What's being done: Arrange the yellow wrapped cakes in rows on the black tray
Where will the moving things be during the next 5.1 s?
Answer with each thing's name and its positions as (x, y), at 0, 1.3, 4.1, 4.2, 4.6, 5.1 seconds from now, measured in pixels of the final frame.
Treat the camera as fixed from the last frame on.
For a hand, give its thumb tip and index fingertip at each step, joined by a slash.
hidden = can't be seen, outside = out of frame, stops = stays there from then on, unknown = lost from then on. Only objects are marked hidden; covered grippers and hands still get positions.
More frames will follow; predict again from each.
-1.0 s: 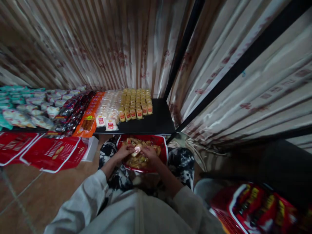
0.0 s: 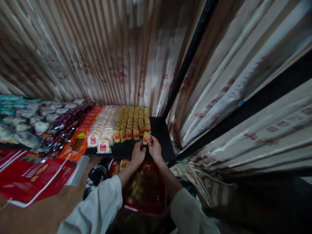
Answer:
yellow wrapped cake: hidden hidden (133, 170) (136, 172) (139, 167) (151, 138)
left hand: (144, 148)/(144, 141) (140, 146)/(142, 138) (128, 178)/(129, 173) unknown
right hand: (148, 141)/(148, 136) (144, 136)/(143, 137) (132, 179)/(131, 173) (134, 180)/(134, 174) (139, 174)/(140, 167) (153, 143)/(153, 138)

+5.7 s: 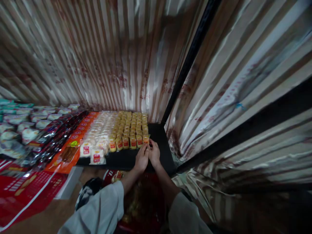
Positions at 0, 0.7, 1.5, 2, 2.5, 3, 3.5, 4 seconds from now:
yellow wrapped cake: hidden hidden hidden (126, 185) (127, 183) (129, 186) (136, 181) (150, 179)
right hand: (148, 144)/(148, 139) (148, 145)/(147, 139) (132, 180)/(129, 179) (130, 190)/(127, 187) unknown

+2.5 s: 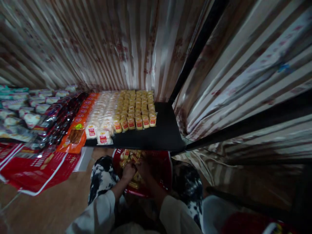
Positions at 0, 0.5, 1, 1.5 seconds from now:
yellow wrapped cake: (136, 159) (137, 162) (144, 159) (159, 158)
left hand: (133, 167)/(136, 163) (135, 167)/(137, 158) (142, 163)/(140, 158) (158, 165)/(158, 159)

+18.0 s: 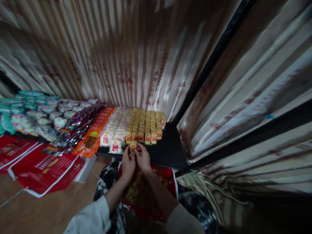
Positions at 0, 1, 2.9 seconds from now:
yellow wrapped cake: (133, 146) (128, 139) (127, 143)
left hand: (131, 153)/(130, 146) (129, 156)/(130, 146) (132, 190)/(132, 193)
right hand: (136, 150)/(136, 144) (132, 145)/(130, 143) (141, 189)/(143, 189)

